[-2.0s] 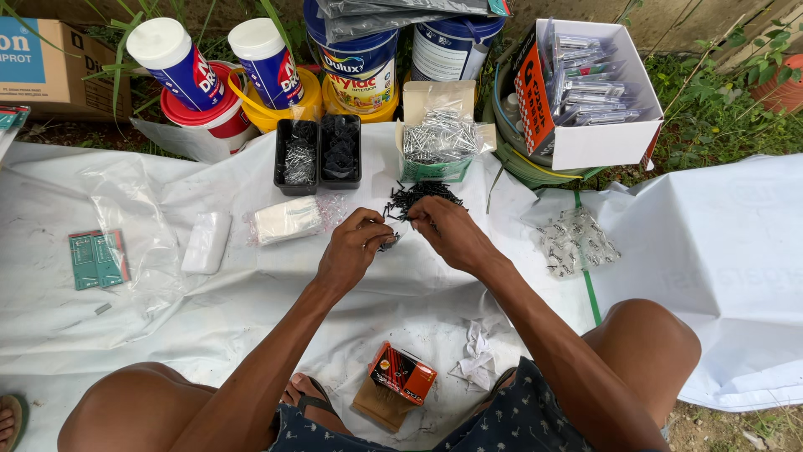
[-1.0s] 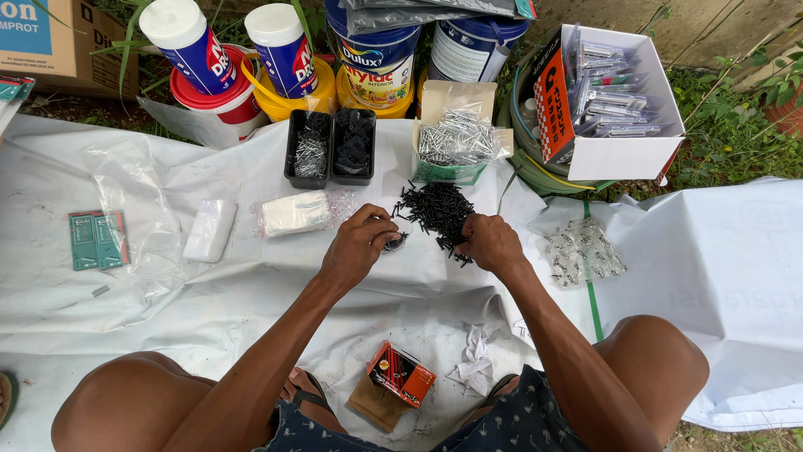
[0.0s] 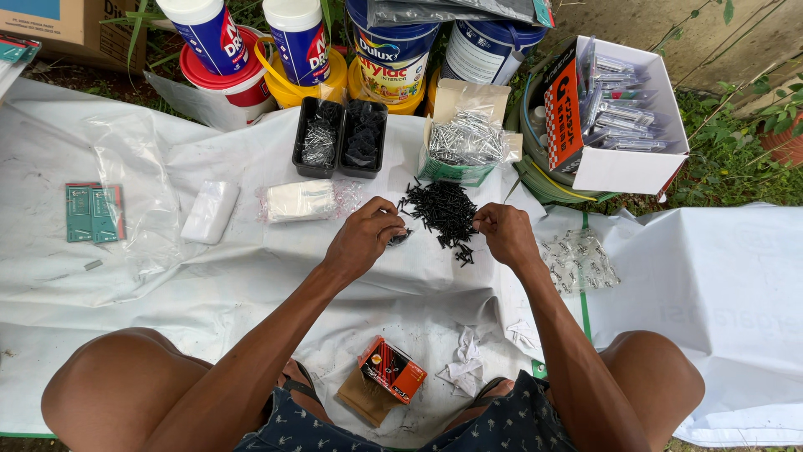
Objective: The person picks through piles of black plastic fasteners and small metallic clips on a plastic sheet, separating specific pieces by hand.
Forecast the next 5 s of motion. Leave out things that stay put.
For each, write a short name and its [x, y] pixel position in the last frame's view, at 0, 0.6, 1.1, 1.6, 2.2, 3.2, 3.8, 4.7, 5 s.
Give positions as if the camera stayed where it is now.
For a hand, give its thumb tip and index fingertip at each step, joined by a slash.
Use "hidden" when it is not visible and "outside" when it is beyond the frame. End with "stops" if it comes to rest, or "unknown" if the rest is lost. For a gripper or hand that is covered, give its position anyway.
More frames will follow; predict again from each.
right hand: [478, 224]/[476, 222] [470, 237]/[470, 230] [481, 233]/[477, 221] [470, 238]/[467, 233] [435, 221]/[437, 214] [435, 206]/[433, 199] [459, 229]/[453, 223] [473, 203]/[474, 196] [470, 201]/[473, 194]

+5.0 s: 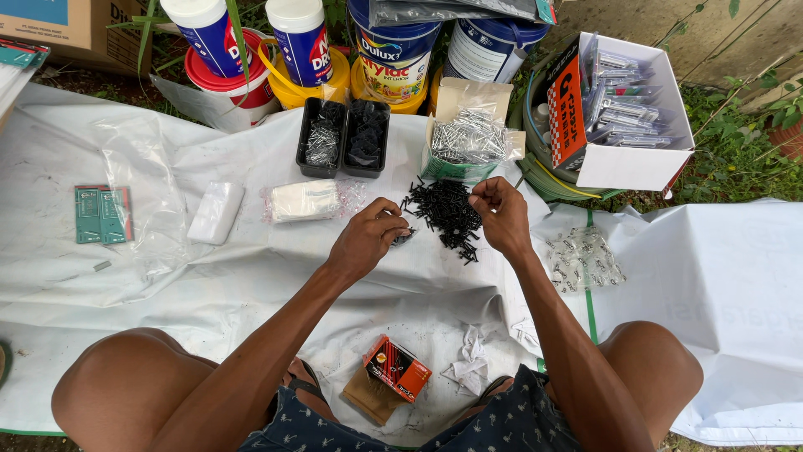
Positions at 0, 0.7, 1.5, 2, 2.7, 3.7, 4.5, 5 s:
right hand: [473, 199]/[475, 192] [427, 214]/[427, 209] [469, 228]/[469, 217] [472, 239]/[469, 233] [463, 209]/[462, 205] [422, 220]/[422, 217] [448, 207]/[444, 200] [469, 250]/[466, 245]

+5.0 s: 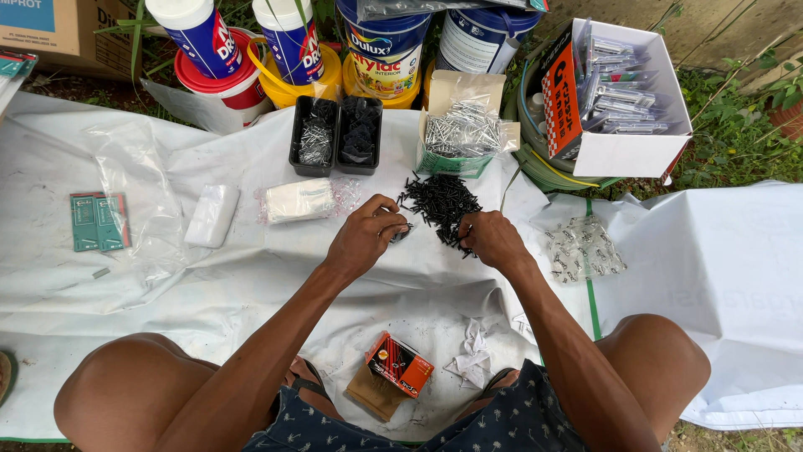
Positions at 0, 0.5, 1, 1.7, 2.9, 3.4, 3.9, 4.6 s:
right hand: [467, 244]/[464, 239] [459, 240]/[454, 237] [465, 238]/[460, 235] [449, 208]/[450, 200] [470, 217]/[463, 212] [454, 226]/[452, 217] [460, 216]/[457, 212] [457, 224]/[453, 219]

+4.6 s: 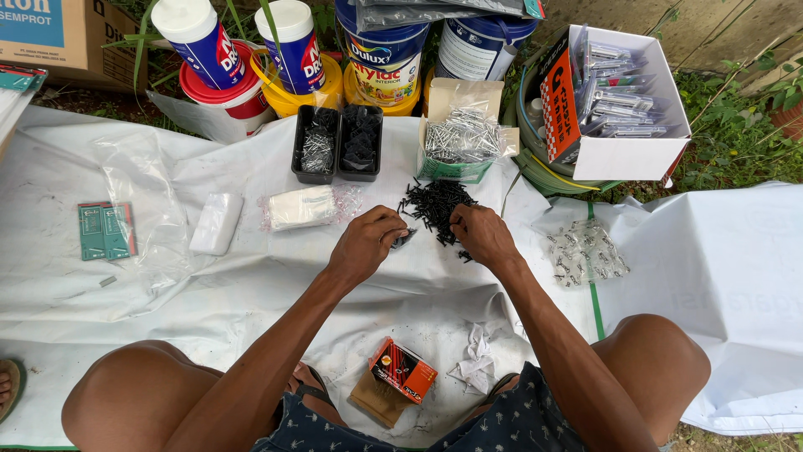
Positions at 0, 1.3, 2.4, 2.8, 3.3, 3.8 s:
small clear bag of black screws: [401, 239] [320, 124] hidden hidden hidden hidden
left hand: [402, 230]/[407, 230] [311, 105]/[323, 101] [320, 106]/[316, 82] [309, 122]/[304, 98] [313, 217]/[316, 191] [301, 226]/[303, 186]
right hand: [458, 229]/[454, 224] [475, 225]/[471, 218] [473, 229]/[468, 221] [464, 232]/[460, 223] [394, 218]/[386, 212] [336, 207]/[338, 201]

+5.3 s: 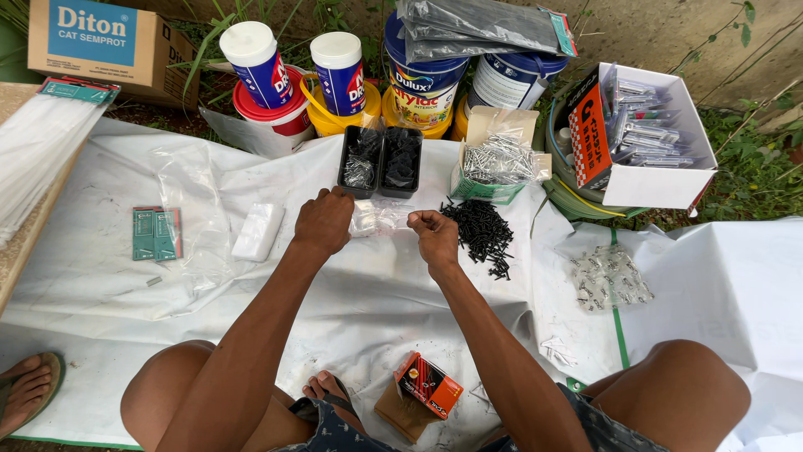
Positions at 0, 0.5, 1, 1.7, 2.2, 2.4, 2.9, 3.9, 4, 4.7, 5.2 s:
small clear plastic bag: [399, 220] [438, 219] [435, 243] [429, 261] [446, 254] [442, 260] [433, 271] stops
left hand: [342, 234]/[346, 205] [434, 225]/[414, 220] [431, 228]/[426, 223] [442, 234]/[431, 229] [446, 246]/[427, 231] [446, 248]/[427, 234] [441, 250]/[438, 240] [435, 252]/[436, 255] [437, 251]/[436, 253] [438, 252]/[440, 253] [436, 262]/[434, 268]
right hand: [410, 215]/[409, 215] [460, 235]/[454, 228] [428, 252]/[435, 246] [429, 255]/[425, 253] [449, 246]/[452, 229] [448, 252]/[451, 243] [448, 248]/[450, 251] [448, 256]/[448, 251] [449, 256]/[450, 249] [452, 249]/[449, 253] [448, 264]/[444, 260]

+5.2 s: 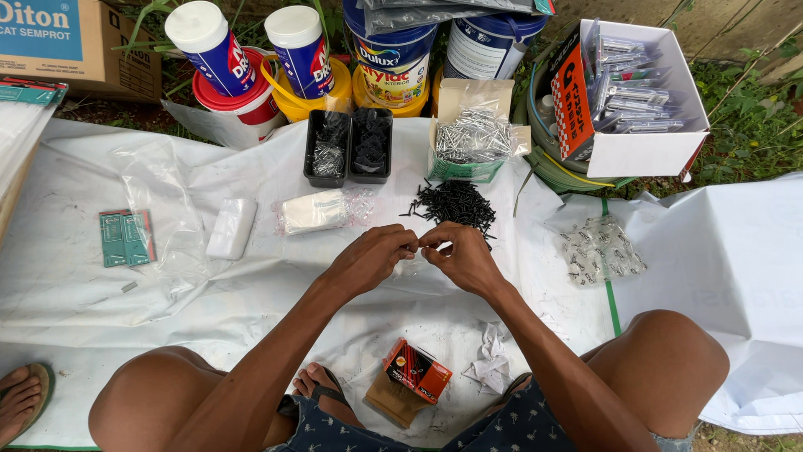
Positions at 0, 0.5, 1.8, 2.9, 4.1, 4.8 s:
small clear plastic bag: [413, 264] [411, 255] [402, 247] stops
black screw: hidden hidden [471, 214] [420, 218] hidden hidden
left hand: [410, 252]/[408, 258] [407, 245]/[406, 249] [399, 234]/[404, 234] [410, 236]/[412, 237] [399, 233]/[404, 233] [403, 233]/[407, 233]
right hand: [424, 252]/[419, 248] [465, 226]/[463, 213] [468, 214]/[467, 210] [427, 218]/[432, 209] [474, 240]/[473, 234] [450, 223]/[450, 212]

